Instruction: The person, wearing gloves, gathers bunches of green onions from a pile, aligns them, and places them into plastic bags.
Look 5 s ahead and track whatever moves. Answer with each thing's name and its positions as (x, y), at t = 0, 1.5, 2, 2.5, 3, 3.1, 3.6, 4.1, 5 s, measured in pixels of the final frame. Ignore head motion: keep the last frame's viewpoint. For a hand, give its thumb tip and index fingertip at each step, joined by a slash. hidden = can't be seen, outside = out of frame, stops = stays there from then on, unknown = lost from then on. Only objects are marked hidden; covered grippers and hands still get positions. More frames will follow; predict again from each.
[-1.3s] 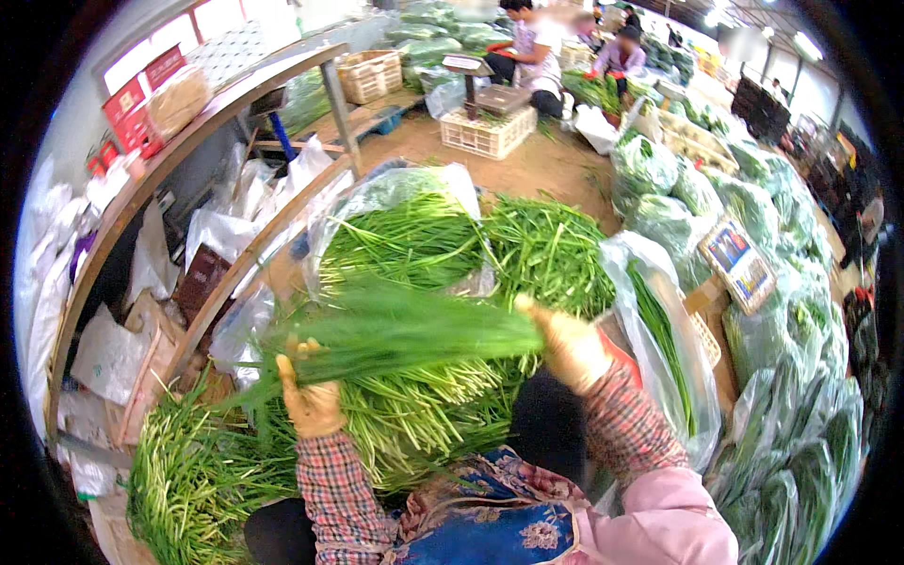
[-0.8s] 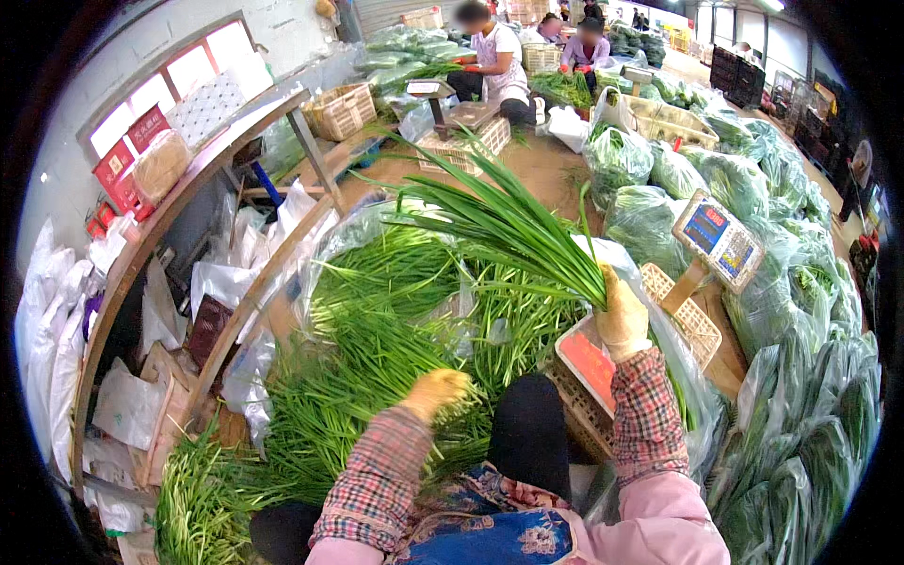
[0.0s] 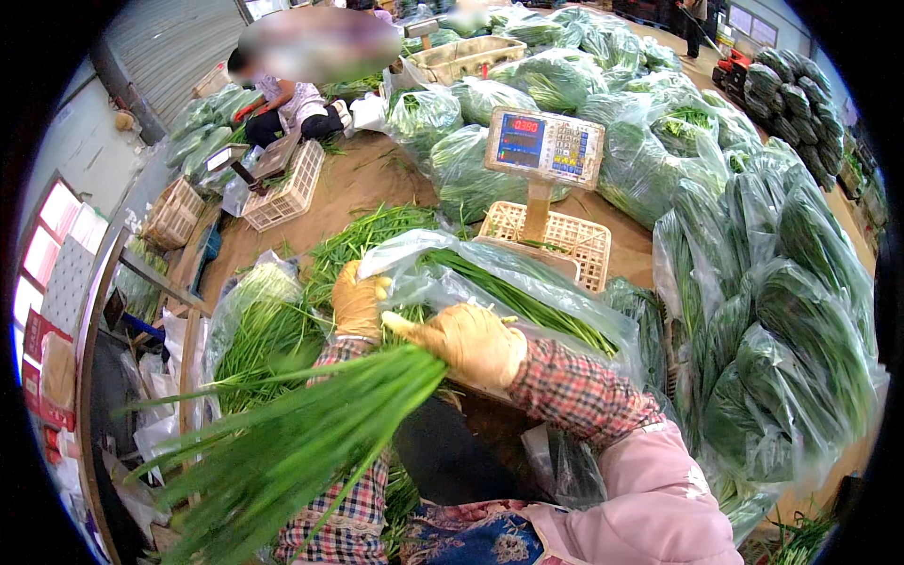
bunch of green onions: (311, 431) (503, 294) stops
large heap of green onions: (332, 410) (332, 410) (332, 410) (332, 410) (332, 410) (332, 410) (332, 410) (332, 410) (290, 536)
bunch of green onions: hidden hidden (294, 434) (311, 486) (320, 503) (324, 496) (327, 494) (349, 495) hidden
left hand: (385, 276)/(371, 262) (367, 500)/(344, 486) (338, 492)/(329, 487) (331, 505)/(340, 492) (347, 516)/(347, 513) (345, 514)/(346, 511) (354, 524)/(339, 516) (350, 526)/(343, 540) (282, 484)/(273, 478)
right hand: (427, 347)/(392, 319) (407, 419)/(407, 413) (328, 462)/(332, 462) (344, 524)/(358, 534) (339, 510)/(359, 515) (340, 509)/(356, 509) (323, 476)/(333, 478) (326, 468)/(338, 434) (339, 536)/(328, 523)

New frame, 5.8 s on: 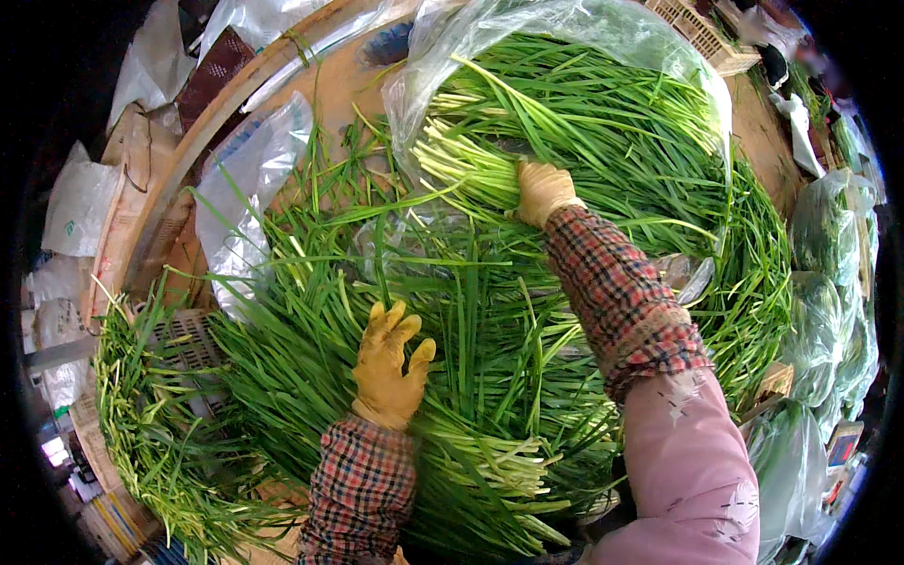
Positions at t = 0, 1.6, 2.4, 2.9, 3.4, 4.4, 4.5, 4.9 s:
large heap of green onions: (388, 410) (388, 410) (388, 410) (388, 410) (388, 410) (388, 410) (388, 410) (400, 393)
bunch of green onions: (551, 191) (454, 518) (513, 498) (481, 562) (478, 550) (447, 452) stops
left hand: (432, 346)/(416, 322) (351, 504)/(358, 490) (446, 521)/(442, 503) outside/(520, 553) outside (392, 513)/(394, 511) (373, 495)/(391, 493) unknown
right hand: (517, 218)/(527, 158) (549, 493)/(529, 467) (590, 499)/(571, 475) outside/(502, 558) outside/(505, 561) (618, 403)/(593, 367) (607, 355)/(594, 336) (576, 292)/(589, 272)

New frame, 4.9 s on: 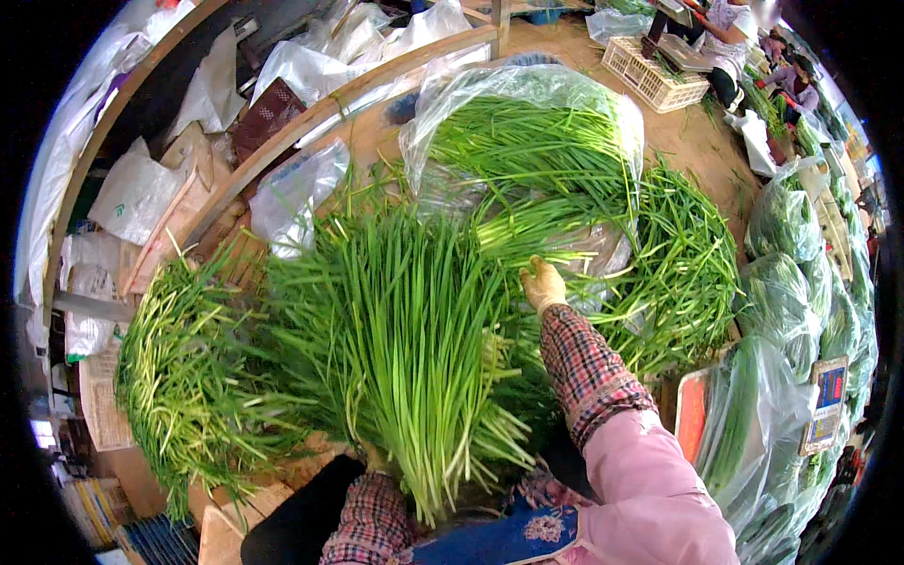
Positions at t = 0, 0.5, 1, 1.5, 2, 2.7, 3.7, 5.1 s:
large heap of green onions: (375, 376) (394, 323) (391, 333) (421, 268) (239, 306) outside outside outside
large plastic bag of green onions: (527, 155) (527, 155) (527, 155) (527, 155) (527, 155) (527, 155) (527, 155) (463, 238)
right hand: (522, 268)/(534, 258) (475, 252)/(496, 236) (478, 312)/(492, 291) (539, 335)/(551, 327) (451, 404)/(473, 398) outside (327, 520)/(322, 506) (404, 470)/(401, 446)

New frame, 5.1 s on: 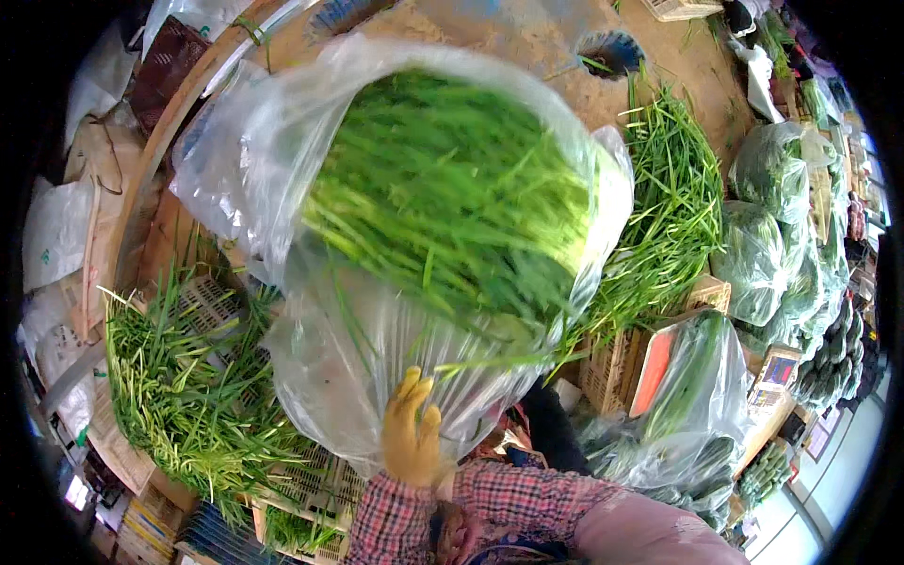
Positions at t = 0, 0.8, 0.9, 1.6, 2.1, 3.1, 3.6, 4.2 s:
large plastic bag of green onions: (445, 219) (484, 239) (487, 238) (456, 236) (469, 234) stops
bunch of green onions: hidden hidden hidden (486, 212) (426, 293) (426, 339) (462, 382) (473, 382)
left hand: (436, 406)/(427, 384) (426, 141)/(430, 103) (433, 134)/(436, 102) (451, 387)/(455, 373) (439, 444)/(449, 423) (458, 418)/(462, 401) (478, 435)/(484, 408) (486, 418)/(488, 408)
right hand: (423, 452)/(417, 434) (627, 203)/(621, 193) (629, 200)/(624, 193) (590, 239)/(597, 203) (461, 402)/(470, 376) (486, 391)/(482, 368) (490, 411)/(485, 413) (503, 439)/(499, 434)

